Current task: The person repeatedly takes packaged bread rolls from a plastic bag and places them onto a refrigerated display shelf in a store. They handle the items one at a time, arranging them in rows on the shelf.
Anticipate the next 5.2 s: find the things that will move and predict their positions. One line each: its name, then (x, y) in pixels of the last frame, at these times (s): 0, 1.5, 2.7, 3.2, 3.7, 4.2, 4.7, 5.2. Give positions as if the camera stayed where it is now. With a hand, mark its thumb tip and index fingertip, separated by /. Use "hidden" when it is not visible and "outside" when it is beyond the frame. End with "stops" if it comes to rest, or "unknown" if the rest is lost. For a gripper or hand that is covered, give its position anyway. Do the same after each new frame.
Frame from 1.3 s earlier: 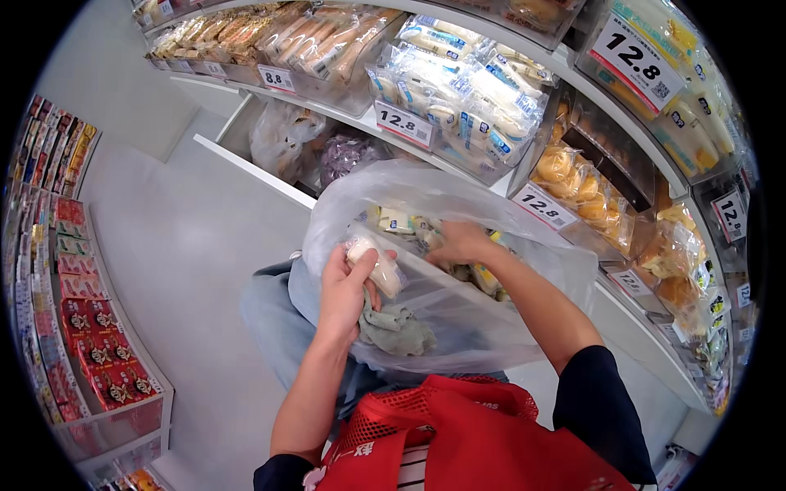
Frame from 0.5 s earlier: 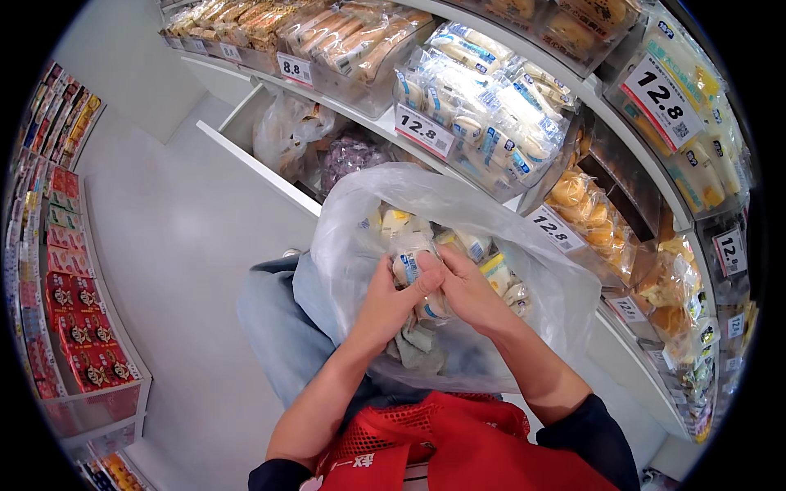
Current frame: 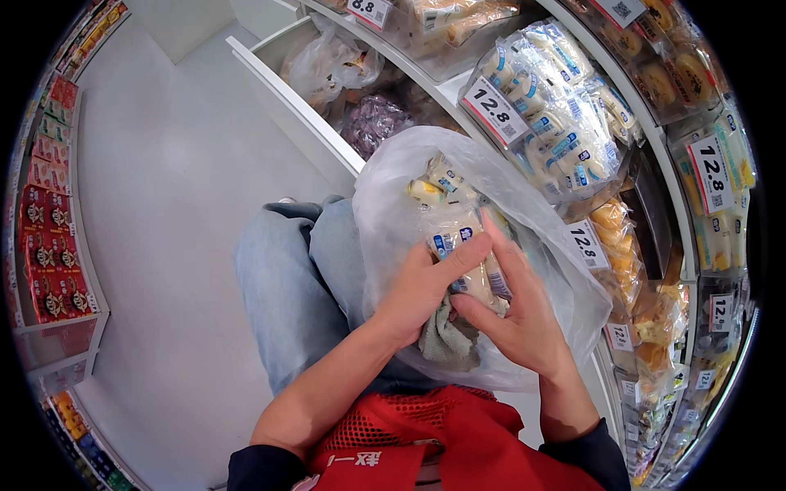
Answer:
white bread roll in blue-print wrapper: (452, 255) (472, 253) (481, 257) (522, 272) (624, 126) (608, 130) (591, 111) (591, 111)
white bread roll in blue-print wrapper: (481, 260) (575, 128) (594, 127) (600, 129) stops
gray-green cloth: (448, 340) (485, 323) (493, 335) (500, 363) (485, 342) stops
left hand: (480, 238)/(484, 232) (479, 253)/(477, 253) (492, 252)/(487, 254) (506, 251)/(513, 270) (494, 260)/(486, 244) (489, 265)/(483, 253) (488, 267)/(482, 255) (485, 271)/(481, 262)
right hand: (463, 299)/(487, 213) (593, 118)/(583, 119) (612, 134)/(617, 112) (501, 310)/(521, 234) (619, 169)/(621, 112) (605, 156)/(612, 109) (598, 123)/(607, 129) (601, 118)/(604, 115)

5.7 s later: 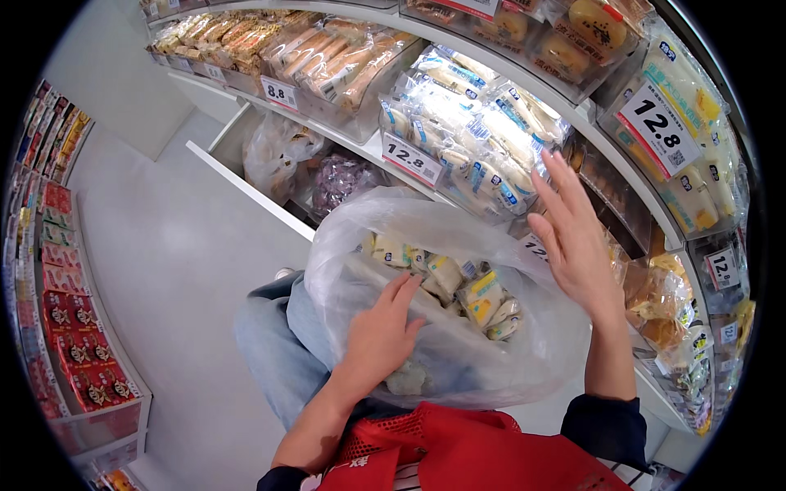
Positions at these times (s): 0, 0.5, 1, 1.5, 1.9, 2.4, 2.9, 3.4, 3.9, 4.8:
bunch of wrapped white bread rolls: hidden hidden hidden hidden hidden hidden hidden (467, 298) (359, 330) (345, 346)
white bread roll in blue-print wrapper: hidden hidden hidden hidden hidden hidden hidden hidden (381, 315) (364, 323)
gray-green cloth: (407, 378) (407, 378) (407, 378) (407, 378) (407, 378) (407, 378) (407, 378) (407, 378) (388, 407) (375, 416)
left hand: (418, 315)/(415, 281) (409, 323)/(412, 321) (401, 341)/(411, 341) (398, 344)/(407, 345) (399, 342)/(406, 344) (407, 342)/(412, 344) (415, 341)/(417, 341) (438, 342)/(438, 317) (393, 354)/(399, 323) (371, 361)/(387, 328)
right hand: (540, 214)/(540, 173) (447, 294)/(440, 276) (429, 304)/(444, 274) (427, 250)/(429, 235) (428, 268)/(430, 258) (453, 319)/(458, 309) (450, 318)/(461, 307) (478, 320)/(463, 287) (382, 409)/(410, 326) (425, 237)/(427, 224)

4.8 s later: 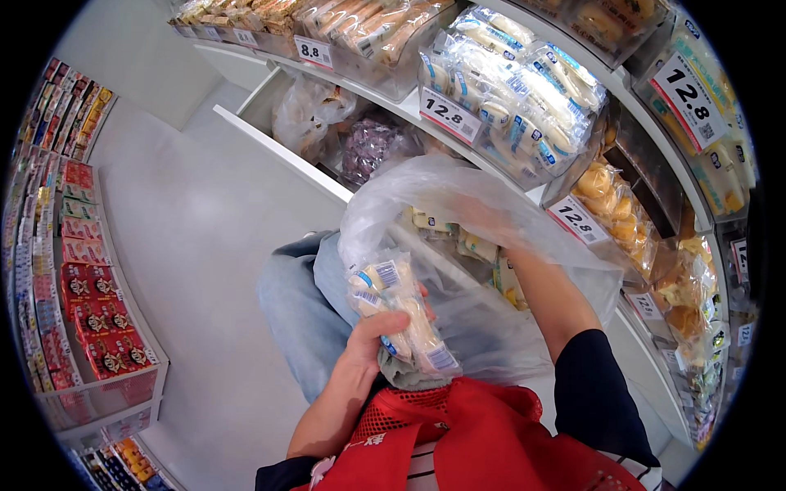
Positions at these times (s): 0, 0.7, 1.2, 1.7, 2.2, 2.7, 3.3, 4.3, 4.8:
bunch of wrapped white bread rolls: (375, 303) (378, 302) (381, 302) (382, 302) (384, 302) (385, 300) (392, 301) stops
white bread roll in blue-print wrapper: hidden hidden hidden hidden hidden hidden (587, 227) (532, 56) (513, 38)
white bread roll in blue-print wrapper: (426, 340) (430, 343) (432, 344) (433, 346) (436, 344) (437, 344) (446, 337) (446, 343) (441, 342)
white bread roll in blue-print wrapper: (395, 280) (400, 281) (404, 281) (405, 282) (407, 281) (406, 280) (413, 278) (420, 286) (417, 285)
left hand: (402, 319)/(418, 288) (408, 322)/(422, 289) (414, 322)/(423, 290) (414, 324)/(427, 289) (418, 322)/(428, 290) (416, 321)/(427, 289) (424, 317)/(433, 288) (429, 321)/(436, 290) (425, 324)/(434, 291)
right hand: (457, 202)/(458, 190) (539, 291)/(536, 281) (512, 233)/(506, 219) (543, 260)/(540, 248) (512, 204)/(499, 200) (532, 246)/(533, 236) (601, 232)/(580, 223) (561, 80)/(538, 36) (526, 36)/(525, 21)

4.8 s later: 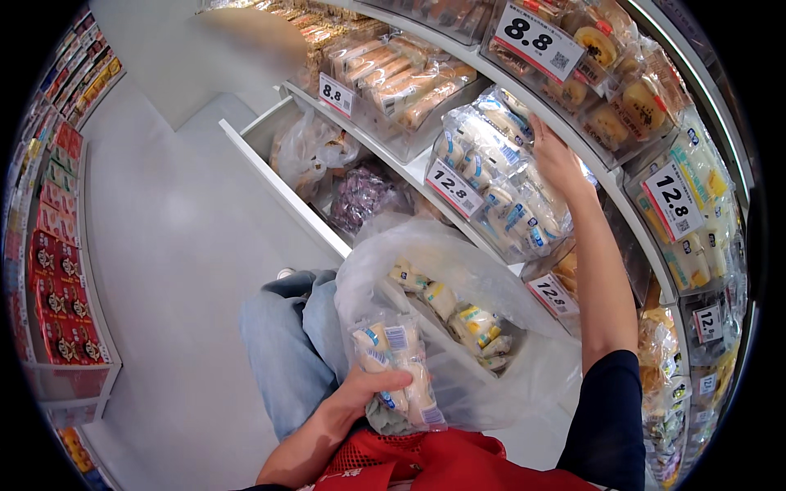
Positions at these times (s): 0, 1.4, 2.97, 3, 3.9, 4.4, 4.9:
bunch of wrapped white bread rolls: (376, 358) (398, 350) (393, 342) stops
white bread roll in blue-print wrapper: (421, 395) (453, 372) (566, 172) (566, 172) (558, 159) stops
white bread roll in blue-print wrapper: (403, 342) (420, 329) (411, 326) stops
gray-green cloth: (391, 419) (414, 417) (414, 407) stops
left hand: (409, 378)/(416, 348) (434, 358)/(431, 328) (426, 354)/(428, 330) stops
right hand: (534, 121)/(536, 105) (443, 396)/(453, 329) (576, 166)/(583, 163) (575, 165)/(583, 163) (575, 155)/(573, 160) (563, 154)/(570, 165) (576, 157)/(578, 159)

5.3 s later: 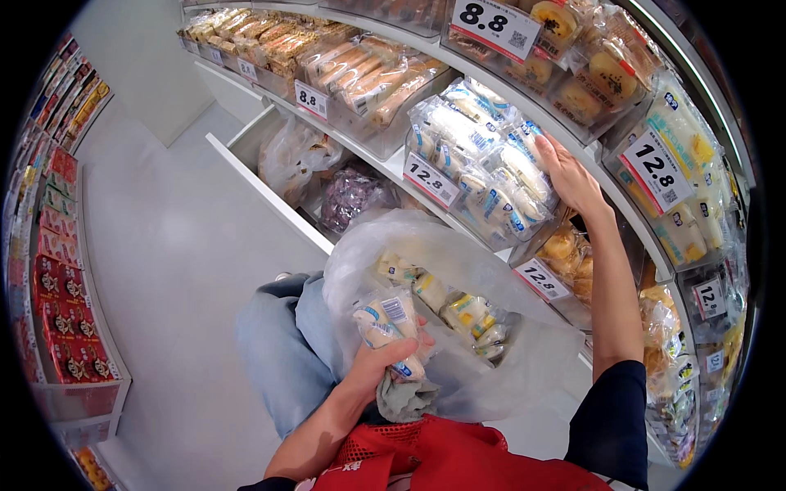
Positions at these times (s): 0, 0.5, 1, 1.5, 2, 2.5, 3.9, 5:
bunch of wrapped white bread rolls: (382, 334) (401, 346) (398, 338) (387, 326) stops
white bread roll in blue-print wrapper: (534, 142) (549, 152) (549, 152) hidden hidden hidden hidden hidden
white bread roll in blue-print wrapper: (400, 315) (427, 325) (441, 317) (532, 151) (530, 146) (533, 150) (533, 146) (538, 152)
left hand: (414, 344)/(418, 320) (429, 366)/(427, 329) (429, 348)/(431, 322) (413, 334)/(417, 316) stops
right hand: (543, 138)/(545, 140) (424, 370)/(433, 311) (463, 345)/(456, 298) (551, 179)/(537, 146) (554, 165)/(534, 130) (545, 147)/(554, 136) (544, 167)/(552, 151) (588, 169)/(589, 172)

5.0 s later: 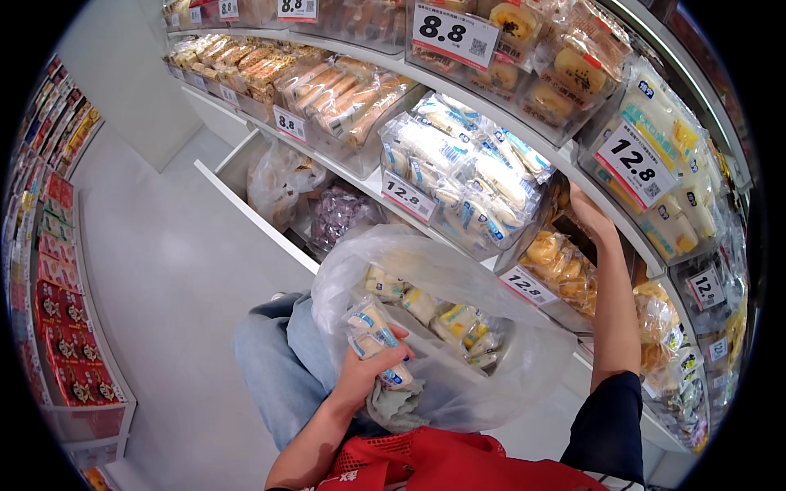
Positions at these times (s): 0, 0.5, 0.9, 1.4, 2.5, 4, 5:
bunch of wrapped white bread rolls: (376, 340) (374, 343) (376, 343) (376, 339) (383, 345) (393, 349) (391, 348)
left hand: (403, 351)/(401, 333) (401, 352)/(402, 335) (401, 352)/(401, 335) (403, 353)/(404, 336) (406, 353)/(407, 336) (416, 359)/(418, 342) (415, 360)/(417, 342)
right hand: (570, 168)/(572, 170) (570, 142)/(581, 136) (574, 138)/(586, 133) (576, 137)/(588, 131) (536, 154)/(535, 152) (461, 141)/(472, 105) (441, 73)/(467, 59)

